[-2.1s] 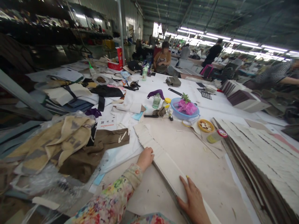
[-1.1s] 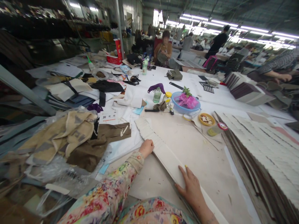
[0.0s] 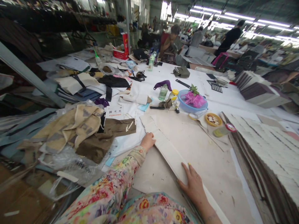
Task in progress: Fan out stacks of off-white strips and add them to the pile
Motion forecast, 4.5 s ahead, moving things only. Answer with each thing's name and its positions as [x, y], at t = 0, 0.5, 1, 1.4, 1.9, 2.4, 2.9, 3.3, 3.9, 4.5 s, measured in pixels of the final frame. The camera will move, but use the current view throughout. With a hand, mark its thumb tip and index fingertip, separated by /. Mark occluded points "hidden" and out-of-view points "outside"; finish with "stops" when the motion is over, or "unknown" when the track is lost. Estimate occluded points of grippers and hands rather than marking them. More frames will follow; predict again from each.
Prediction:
long stack of off-white strips: [178, 164] [177, 163] [177, 163] [179, 168] [178, 166] [175, 163] [173, 162] stops
left hand: [154, 141]/[154, 138] [151, 137]/[152, 136] [152, 135]/[152, 136] [158, 128]/[157, 132] [164, 148]/[163, 144] [161, 148]/[161, 144] [152, 137]/[153, 133] [151, 137]/[152, 134] [152, 133]/[152, 134] [151, 132]/[149, 132]

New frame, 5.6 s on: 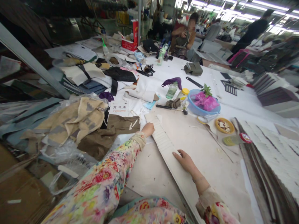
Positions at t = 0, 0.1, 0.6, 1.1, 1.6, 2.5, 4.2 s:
long stack of off-white strips: [176, 166] [176, 166] [175, 165] [175, 165] [176, 164] [180, 166] outside
left hand: [154, 130]/[153, 130] [154, 130]/[154, 130] [154, 129]/[153, 129] [153, 127]/[153, 128] [154, 126]/[153, 126] [171, 148]/[173, 148] outside

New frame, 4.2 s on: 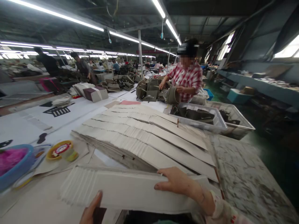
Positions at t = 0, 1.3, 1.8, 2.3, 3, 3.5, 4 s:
long stack of off-white strips: [131, 190] [165, 112] [162, 117] [160, 117] [158, 114] stops
left hand: [100, 198]/[100, 193] [140, 105]/[140, 106] unknown
right hand: [157, 189]/[156, 177] [176, 110]/[176, 114] [172, 114]/[173, 118] [171, 119]/[173, 121] [170, 120]/[171, 119] [173, 123]/[172, 122] [166, 125]/[165, 123]

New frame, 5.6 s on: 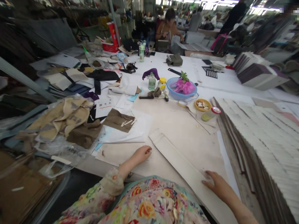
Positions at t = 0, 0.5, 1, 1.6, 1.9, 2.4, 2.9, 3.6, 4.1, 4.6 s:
shorter stack of off-white strips: [189, 173] [188, 172] [187, 170] [186, 170] [184, 168] [181, 166] [177, 163] [174, 160] [174, 161] [175, 164]
left hand: [150, 153]/[152, 151] [158, 144]/[156, 141] [157, 142]/[156, 143] [158, 141]/[156, 141] [156, 149]/[157, 147] [157, 139]/[156, 139] [154, 135]/[154, 136] [156, 133]/[155, 133] [156, 140]/[158, 137] [156, 140]/[157, 135]
right hand: [203, 181]/[204, 174] [182, 177]/[186, 162] [181, 176]/[185, 162] [183, 168]/[184, 161] [183, 167]/[186, 157] [184, 159]/[185, 160] [180, 155]/[181, 156] [179, 156]/[181, 157] [180, 156]/[179, 151] [180, 159]/[178, 156]

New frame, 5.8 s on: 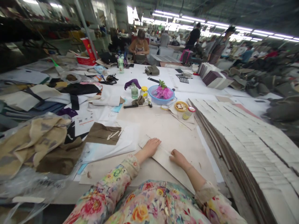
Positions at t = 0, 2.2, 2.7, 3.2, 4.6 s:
shorter stack of off-white strips: [169, 164] [172, 174] [249, 210] outside outside
right hand: [171, 157]/[171, 155] [193, 188]/[192, 184] outside/[261, 212] outside outside

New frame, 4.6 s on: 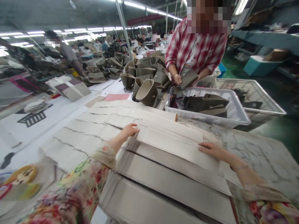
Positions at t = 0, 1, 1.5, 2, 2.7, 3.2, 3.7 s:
shorter stack of off-white strips: [173, 143] [172, 136] [177, 138] [180, 137] [176, 116] [170, 124] [169, 125]
left hand: [141, 130]/[138, 126] [147, 124]/[147, 124] [158, 123]/[154, 123] [162, 124]/[157, 121] [143, 103]/[142, 102] [140, 115]/[138, 112] [139, 115]/[138, 112]
right hand: [200, 149]/[197, 147] [191, 142]/[191, 140] [192, 143]/[190, 143] [206, 144]/[206, 143] [202, 118]/[201, 117] unknown

